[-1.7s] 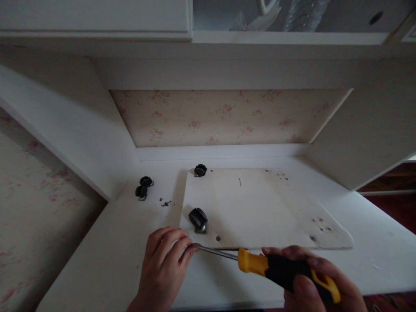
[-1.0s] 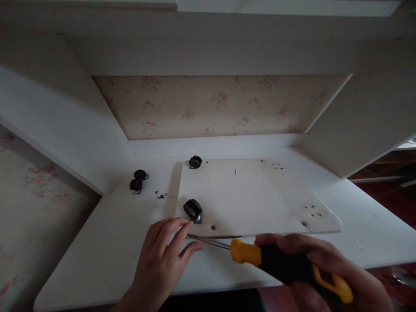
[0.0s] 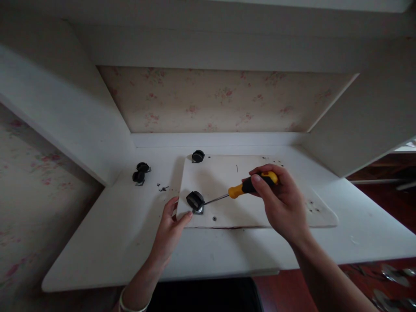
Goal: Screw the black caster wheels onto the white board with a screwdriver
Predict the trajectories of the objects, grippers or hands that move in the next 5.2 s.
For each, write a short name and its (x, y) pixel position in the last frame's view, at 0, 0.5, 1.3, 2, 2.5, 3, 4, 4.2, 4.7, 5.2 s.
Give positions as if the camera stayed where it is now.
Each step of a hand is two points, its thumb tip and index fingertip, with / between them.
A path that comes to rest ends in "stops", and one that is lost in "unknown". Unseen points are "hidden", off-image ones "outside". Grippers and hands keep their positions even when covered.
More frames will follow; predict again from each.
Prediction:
yellow and black screwdriver: (246, 186) (241, 185) (236, 185) (226, 177) (219, 174) (219, 174) (218, 178) (219, 176) (220, 178) (221, 183)
right hand: (254, 179)/(257, 170) (248, 176)/(251, 169) (239, 175)/(242, 166) (226, 167)/(219, 153) (211, 166)/(211, 155) (214, 165)/(209, 153) (214, 175)/(212, 157) (218, 175)/(209, 157) (214, 172)/(220, 159) (216, 185)/(208, 167)

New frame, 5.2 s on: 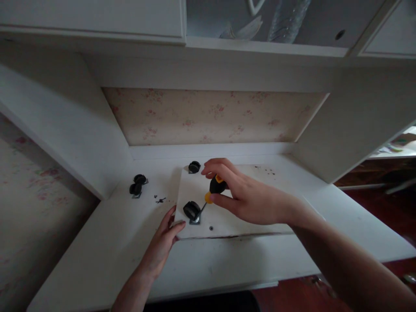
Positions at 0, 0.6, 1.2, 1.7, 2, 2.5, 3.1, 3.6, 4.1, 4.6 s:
yellow and black screwdriver: (213, 191) (214, 190) (212, 189) (211, 191) (213, 190) (214, 195) (215, 194) (216, 200) (216, 200) (213, 197)
right hand: (209, 193)/(202, 176) (206, 188)/(208, 172) (207, 188)/(212, 173) (210, 193)/(205, 178) (212, 192)/(214, 177) (215, 198)/(215, 186) (212, 194)/(227, 182) (216, 207)/(217, 187) (215, 202)/(227, 193) (217, 201)/(228, 190)

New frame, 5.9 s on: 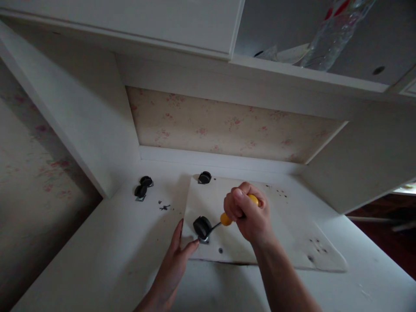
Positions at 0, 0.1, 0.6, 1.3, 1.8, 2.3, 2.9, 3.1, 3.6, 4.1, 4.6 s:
left hand: (196, 238)/(186, 217) (196, 238)/(186, 217) (191, 234)/(186, 220) (190, 237)/(185, 220) (189, 237)/(186, 220) (189, 236)/(185, 221) (189, 232)/(186, 219) (189, 233)/(186, 220) (188, 233)/(184, 220) (189, 233)/(185, 220) (185, 230)/(184, 221)
right hand: (235, 191)/(240, 205) (240, 190)/(243, 208) (267, 247)/(240, 224) (235, 206)/(240, 214) (235, 206)/(241, 217) (234, 201)/(238, 215) (235, 196)/(238, 210) (235, 195)/(239, 210) (233, 198)/(236, 209) (238, 216)/(240, 216) (233, 198)/(236, 200)

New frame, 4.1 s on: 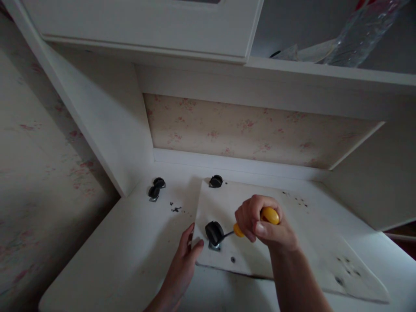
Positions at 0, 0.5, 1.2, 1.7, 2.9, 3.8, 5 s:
yellow and black screwdriver: (246, 225) (250, 226) (252, 224) (248, 214) (255, 221) (262, 288) hidden
left hand: (200, 238)/(196, 223) (196, 235)/(195, 224) (172, 212)/(175, 210) (170, 210)/(173, 213) (181, 237)/(181, 232) (190, 247)/(191, 234) (194, 252)/(195, 237)
right hand: (254, 226)/(256, 226) (248, 206)/(251, 208) (239, 213)/(247, 202) (234, 204)/(244, 212) (240, 212)/(252, 217) (258, 287)/(260, 277) unknown

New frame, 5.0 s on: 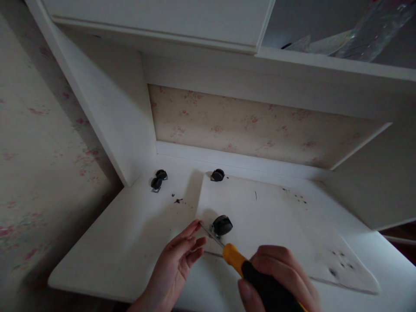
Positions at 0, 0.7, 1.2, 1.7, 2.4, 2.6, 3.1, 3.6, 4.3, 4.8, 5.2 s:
yellow and black screwdriver: hidden (258, 252) (237, 204) (225, 197) (215, 191) (214, 191) (208, 186) (211, 189) (211, 187) (213, 188) (215, 189)
small black screw: (200, 224) (199, 212) (201, 222) (200, 224) hidden hidden hidden hidden hidden hidden hidden
left hand: (195, 238)/(196, 225) (194, 234)/(194, 221) (191, 236)/(195, 231) (189, 235)/(193, 232) (197, 219)/(199, 213) (213, 213)/(209, 202) (215, 201)/(215, 193) (217, 203)/(215, 190) stops

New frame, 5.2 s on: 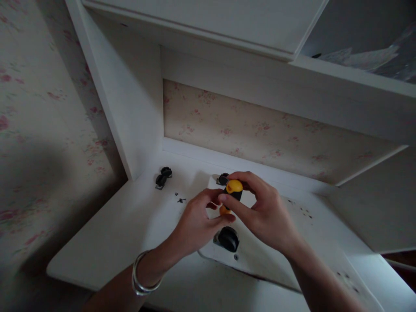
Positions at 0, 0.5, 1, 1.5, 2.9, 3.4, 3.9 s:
yellow and black screwdriver: (231, 196) (227, 194) (230, 197) (231, 200) (234, 205) stops
left hand: (230, 212)/(229, 195) (228, 208)/(229, 197) (231, 212)/(233, 199) (233, 217)/(232, 206) (237, 223)/(235, 202) (235, 219)/(235, 202) (235, 222)/(234, 202)
right hand: (225, 195)/(226, 180) (225, 199)/(223, 179) (228, 198)/(222, 179) (226, 202)/(225, 184) (230, 208)/(225, 185) stops

